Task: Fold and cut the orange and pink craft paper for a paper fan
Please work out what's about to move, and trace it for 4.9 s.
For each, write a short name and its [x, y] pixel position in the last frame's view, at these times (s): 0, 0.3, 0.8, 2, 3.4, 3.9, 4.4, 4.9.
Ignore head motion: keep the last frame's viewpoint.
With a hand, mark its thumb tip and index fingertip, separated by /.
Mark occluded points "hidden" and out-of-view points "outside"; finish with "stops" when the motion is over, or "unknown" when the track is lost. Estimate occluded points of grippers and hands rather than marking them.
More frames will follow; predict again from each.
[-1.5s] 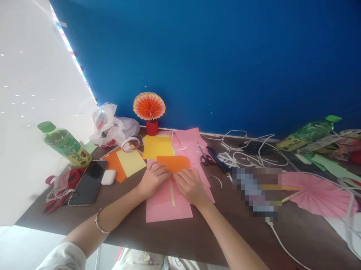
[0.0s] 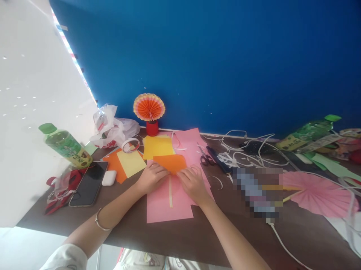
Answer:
orange craft paper sheet: [170, 164] [169, 165] [180, 161] [173, 163] [173, 164] [172, 162] [169, 159] [169, 162]
left hand: [165, 175]/[172, 174] [166, 178]/[165, 180] [158, 171]/[158, 174] [163, 174]/[166, 173] [167, 178]/[171, 177] [162, 170]/[164, 169] [159, 167]/[162, 166] [164, 175]/[168, 173]
right hand: [182, 175]/[177, 176] [183, 177]/[176, 178] [194, 173]/[187, 172] [175, 179]/[175, 177] [178, 179]/[174, 182] [183, 179]/[182, 184] [191, 173]/[189, 175] [183, 175]/[178, 176]

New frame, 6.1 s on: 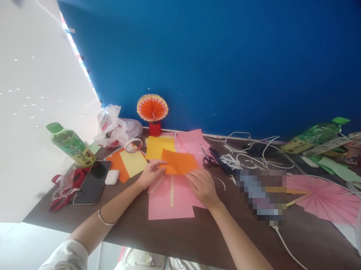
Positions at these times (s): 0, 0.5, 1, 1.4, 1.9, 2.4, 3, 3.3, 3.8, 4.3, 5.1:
orange craft paper sheet: [178, 163] [174, 161] [178, 160] [181, 161] [171, 152] [181, 153] [178, 175] [176, 173] [171, 166] [169, 163] [169, 163]
dark-handled scissors: [207, 157] [207, 157] [207, 157] [207, 157] [207, 157] [207, 157] [207, 157] [207, 157] [208, 159] [208, 157] [241, 158]
left hand: [166, 167]/[167, 164] [169, 174]/[169, 164] [171, 174]/[174, 168] [171, 175]/[173, 166] [168, 173]/[168, 163] [171, 175]/[170, 164] [167, 169]/[169, 167] [166, 168]/[166, 167] [162, 163]/[162, 162] stops
right hand: [191, 179]/[184, 176] [185, 177]/[184, 178] [178, 180]/[178, 181] [181, 180]/[178, 183] [185, 172]/[183, 174] [196, 166]/[195, 162] [197, 165]/[196, 167] [206, 162]/[204, 163] [208, 163]/[212, 164] [210, 163]/[211, 161] [235, 168]/[240, 164]

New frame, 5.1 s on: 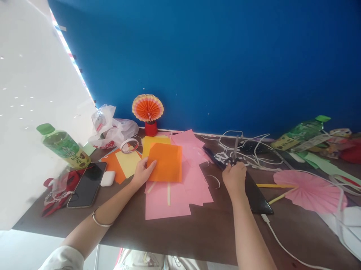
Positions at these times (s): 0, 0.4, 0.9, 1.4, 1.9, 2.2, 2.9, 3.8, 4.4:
orange craft paper sheet: [165, 163] [165, 163] [151, 149] [156, 151] stops
dark-handled scissors: [234, 155] [226, 152] [185, 174] [181, 172] [181, 172] [180, 172] stops
left hand: [156, 161]/[157, 160] [157, 161]/[157, 160] [143, 153]/[142, 150] [146, 155]/[146, 152] stops
right hand: [228, 165]/[234, 161] [220, 161]/[224, 159] [181, 178]/[192, 183] [182, 172]/[184, 183] [183, 172]/[183, 182] [183, 172]/[182, 182] stops

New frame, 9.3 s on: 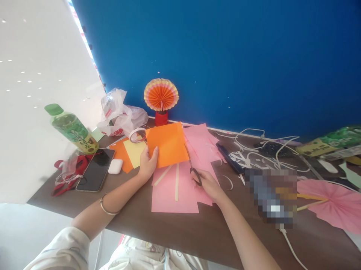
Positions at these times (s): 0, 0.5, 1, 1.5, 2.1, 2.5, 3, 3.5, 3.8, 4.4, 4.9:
orange craft paper sheet: [168, 145] [168, 145] [168, 146] [168, 147] [169, 147] [169, 147] [170, 148] [171, 148] [171, 149] [173, 151] [174, 151]
left hand: [157, 147]/[158, 144] [157, 147]/[158, 144] [158, 148]/[159, 145] [158, 148]/[160, 144] [159, 149]/[160, 145] [159, 149]/[160, 144] [160, 150]/[161, 143] [160, 150]/[161, 145] [161, 150]/[161, 145] stops

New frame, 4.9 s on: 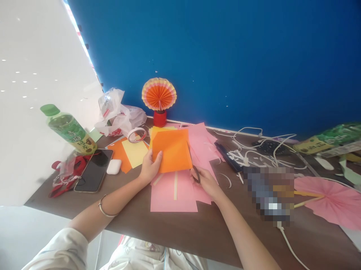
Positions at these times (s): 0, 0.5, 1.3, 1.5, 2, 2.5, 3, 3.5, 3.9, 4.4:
orange craft paper sheet: [172, 151] [172, 152] [174, 154] [174, 154] [175, 156] [178, 159] [180, 162] stops
dark-handled scissors: [193, 166] [194, 166] [195, 166] [195, 165] [196, 165] [198, 164] [200, 164] stops
left hand: [161, 152]/[162, 147] [162, 152]/[162, 149] [163, 154]/[163, 153] [164, 155]/[164, 154] [165, 156]/[164, 156] [167, 158]/[168, 157] [169, 162]/[170, 160] stops
right hand: [190, 168]/[191, 175] [191, 167]/[191, 175] [191, 166]/[192, 174] [192, 167]/[192, 173] [192, 166]/[191, 173] [194, 165]/[191, 171] [196, 164]/[192, 170] [196, 165]/[191, 170] [200, 163]/[195, 173] [200, 163]/[197, 173]

